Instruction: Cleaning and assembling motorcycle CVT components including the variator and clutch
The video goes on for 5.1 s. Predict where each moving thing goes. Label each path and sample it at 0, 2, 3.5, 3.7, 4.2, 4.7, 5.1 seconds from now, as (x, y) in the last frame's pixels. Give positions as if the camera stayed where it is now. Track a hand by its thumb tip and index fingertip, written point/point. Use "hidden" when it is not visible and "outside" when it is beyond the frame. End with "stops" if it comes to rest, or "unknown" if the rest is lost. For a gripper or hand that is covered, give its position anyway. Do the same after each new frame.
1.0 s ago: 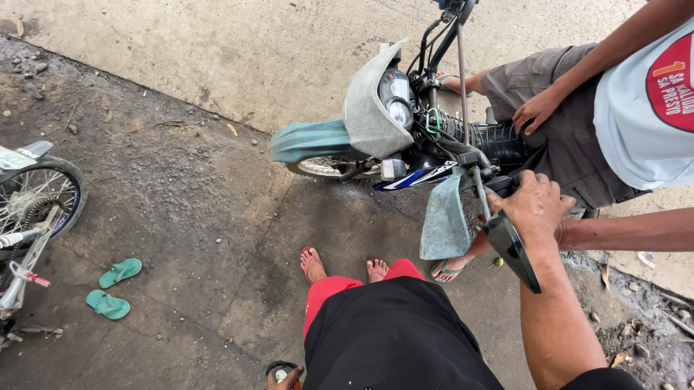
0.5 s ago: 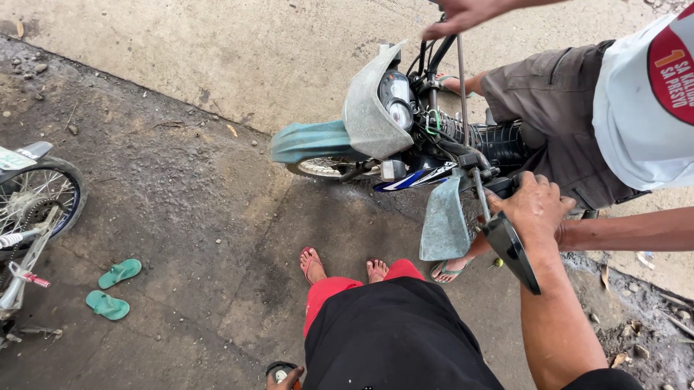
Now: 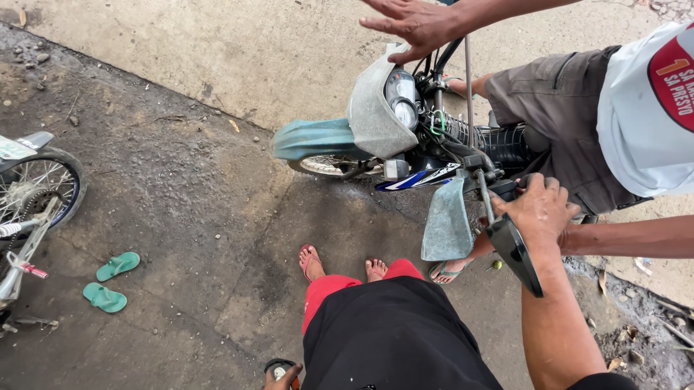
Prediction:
black and silver round part with orange trim: (281, 370) (280, 372) (256, 368) (223, 359) (199, 359) stops
left hand: (301, 359)/(268, 372) (300, 362)/(274, 371) (273, 345)/(262, 352) (239, 336)/(228, 344) (219, 337)/(205, 340) (220, 335)/(209, 335) (222, 338)/(212, 339)
right hand: (492, 199)/(531, 187) (495, 197)/(534, 188) (505, 193)/(543, 176) (519, 195)/(567, 196) (472, 184)/(509, 186) (443, 185)/(508, 175) (444, 187)/(507, 186)

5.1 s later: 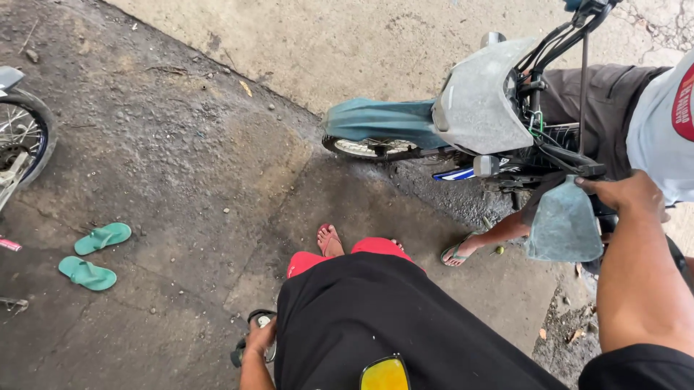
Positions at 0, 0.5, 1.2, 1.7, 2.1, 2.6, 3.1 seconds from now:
black and silver round part with orange trim: (257, 336) (252, 342) (244, 337) (244, 341) (244, 337) (245, 342) (247, 350)
left hand: (278, 316)/(259, 317) (274, 320)/(251, 325) (268, 315)/(245, 320) (267, 318)/(244, 323) (267, 315)/(248, 320) (268, 319)/(245, 322) (270, 326)/(246, 330)
right hand: (572, 181)/(630, 185) (573, 180)/(632, 188) (574, 182)/(628, 176) (577, 183)/(643, 170) (578, 180)/(644, 183) (579, 179)/(657, 176) (575, 171)/(638, 180)

